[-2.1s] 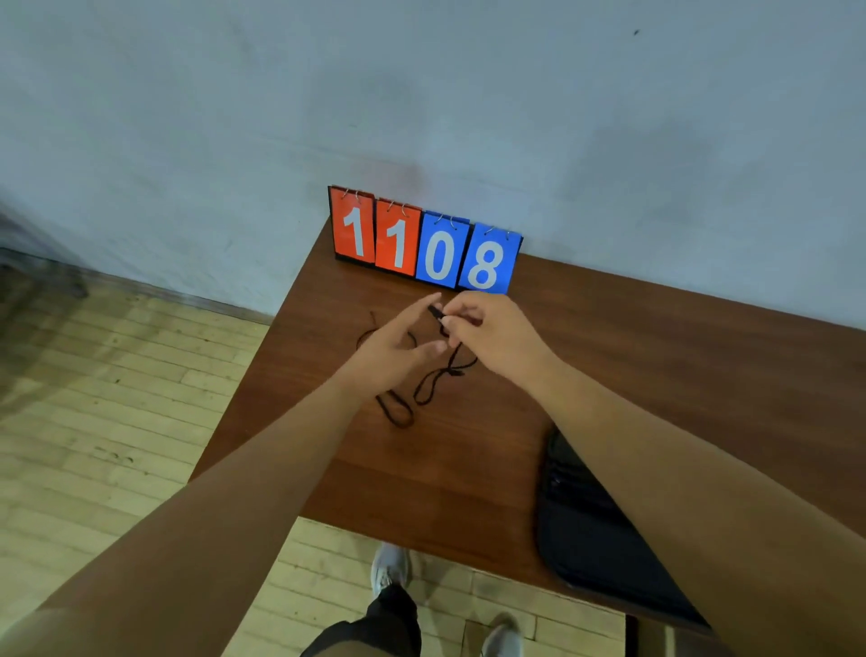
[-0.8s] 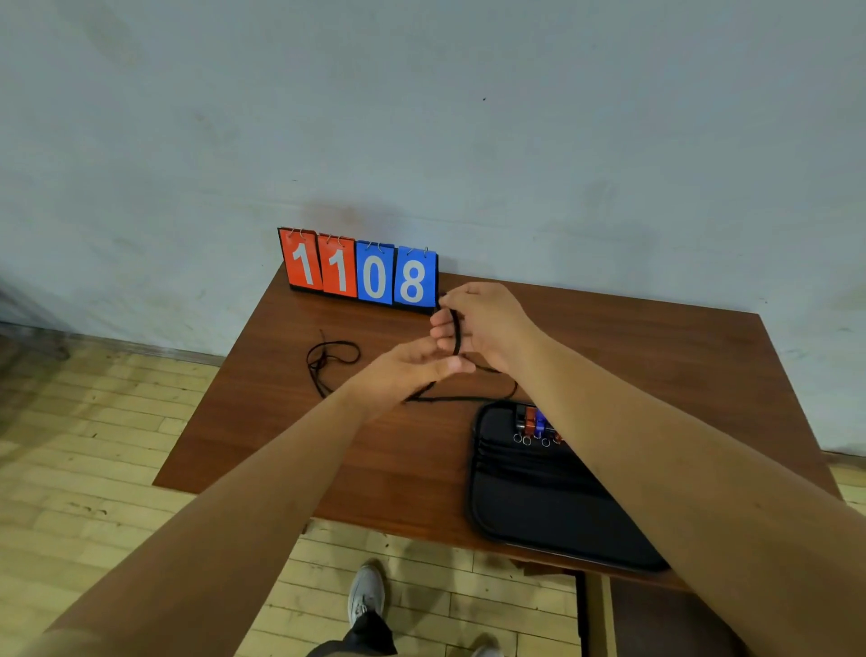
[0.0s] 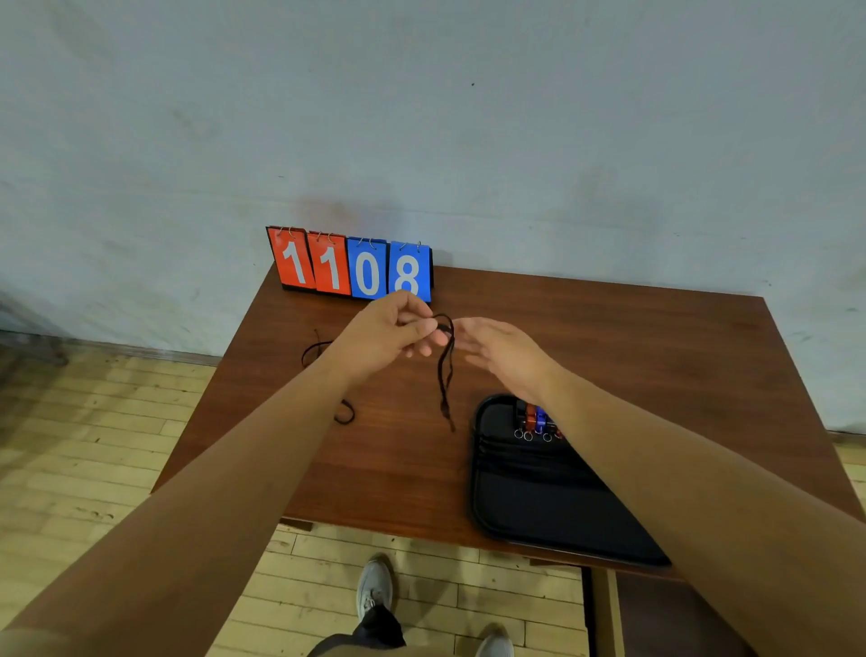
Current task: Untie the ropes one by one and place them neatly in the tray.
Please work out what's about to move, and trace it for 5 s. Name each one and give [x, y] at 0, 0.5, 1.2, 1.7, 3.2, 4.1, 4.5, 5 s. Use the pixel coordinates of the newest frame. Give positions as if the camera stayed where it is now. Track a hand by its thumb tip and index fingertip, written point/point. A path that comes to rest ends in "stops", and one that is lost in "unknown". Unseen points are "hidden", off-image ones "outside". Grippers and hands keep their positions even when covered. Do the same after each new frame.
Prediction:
black rope: [447, 359] [467, 341] [567, 451] [580, 493] hidden hidden hidden hidden
black rope: [314, 355] [314, 355] [314, 355] [314, 355] [314, 355] [311, 364] [308, 369] [345, 342]
left hand: [432, 322]/[434, 317] [436, 321]/[436, 335] [498, 437]/[498, 441] [494, 471]/[500, 475] [437, 426]/[434, 419] [304, 389]/[319, 373] [312, 392]/[307, 388] [334, 350]/[339, 350]
right hand: [461, 326]/[448, 327] [486, 335]/[483, 347] [638, 465]/[624, 465] [678, 519]/[658, 502] [599, 453]/[603, 445] [332, 411]/[353, 394] [355, 397]/[357, 399] [423, 340]/[424, 343]

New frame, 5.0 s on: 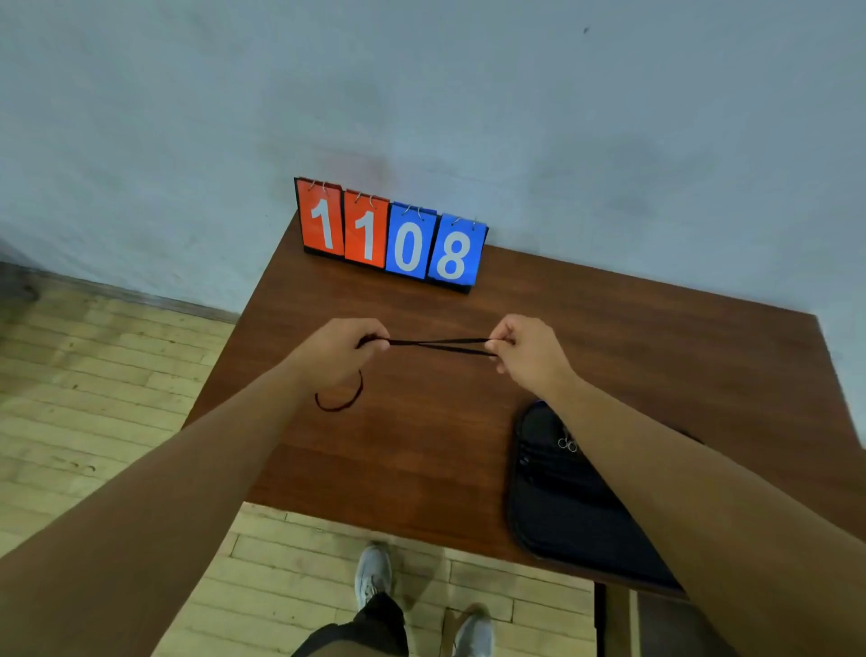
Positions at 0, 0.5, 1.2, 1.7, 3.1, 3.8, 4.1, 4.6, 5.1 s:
black rope: [413, 344] [500, 362] [519, 387] [519, 391] [548, 426] [578, 450] [633, 505] [634, 524] [621, 506]
left hand: [386, 345]/[392, 345] [457, 358]/[469, 366] [494, 371]/[501, 390] [494, 369]/[507, 374] [499, 358]/[499, 351] [513, 422]/[508, 433] [535, 474]/[533, 476] [538, 499]/[538, 496] [531, 478]/[529, 471]
right hand: [489, 342]/[490, 346] [582, 388]/[573, 382] [541, 381]/[522, 389] [545, 385]/[533, 399] [530, 385]/[511, 394] [665, 466]/[652, 464] [732, 526]/[710, 518] [721, 548]/[718, 551] [712, 523]/[702, 516]

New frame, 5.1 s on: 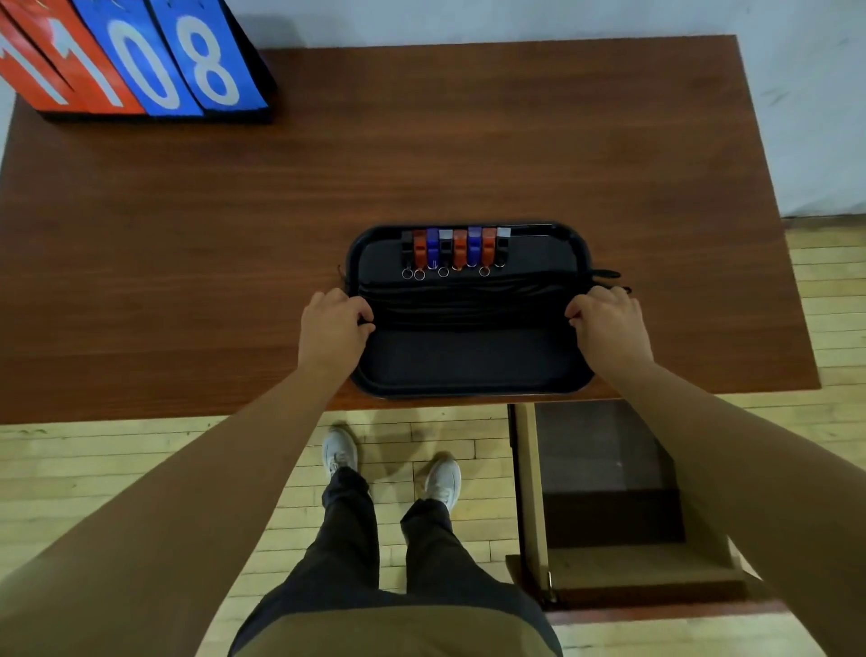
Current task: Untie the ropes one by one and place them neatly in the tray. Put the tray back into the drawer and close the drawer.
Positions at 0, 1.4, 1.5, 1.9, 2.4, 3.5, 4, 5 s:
black tray with whistles: [468, 310] [447, 309] [446, 310] [442, 306] [428, 317] [456, 305] [546, 363] [728, 488]
left hand: [370, 322]/[369, 314] [351, 360]/[335, 359] [361, 364]/[353, 360] [365, 361]/[367, 353] [337, 337]/[333, 326] [332, 295]/[338, 293] [408, 297]/[413, 296] [637, 489]/[629, 471]
right hand: [580, 317]/[572, 313] [560, 389]/[560, 394] [568, 375]/[570, 384] [557, 264]/[565, 244] [547, 314]/[537, 324] [576, 326]/[571, 314] [690, 459]/[672, 439] outside/[864, 534]

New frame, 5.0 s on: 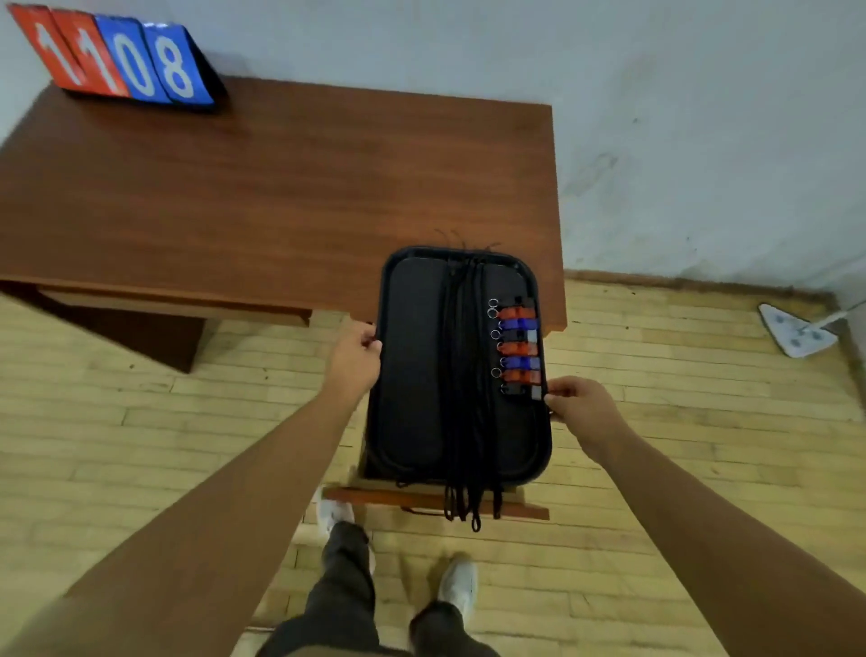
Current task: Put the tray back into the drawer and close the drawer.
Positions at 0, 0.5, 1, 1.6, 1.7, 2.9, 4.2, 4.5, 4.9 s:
black tray with whistles: [459, 366] [467, 441] [452, 436] [442, 410] [442, 408] [436, 398] [428, 382] [428, 382] hidden
wooden drawer: [433, 490] [433, 490] [433, 490] [433, 490] [433, 490] [433, 490] [442, 394] [443, 369] [444, 344]
left hand: [372, 339]/[377, 333] [383, 421]/[386, 413] [382, 417]/[386, 407] [382, 388]/[384, 380] [383, 388]/[386, 377] [404, 391]/[385, 378] [359, 438]/[365, 450] [368, 395]/[372, 402] [375, 347]/[379, 349]
right hand: [551, 403]/[539, 396] [545, 467]/[539, 465] [525, 466]/[518, 462] [512, 431]/[505, 425] [511, 428]/[502, 424] [479, 419]/[481, 417] [498, 448]/[487, 462] [501, 396]/[490, 410] [515, 339]/[490, 354]

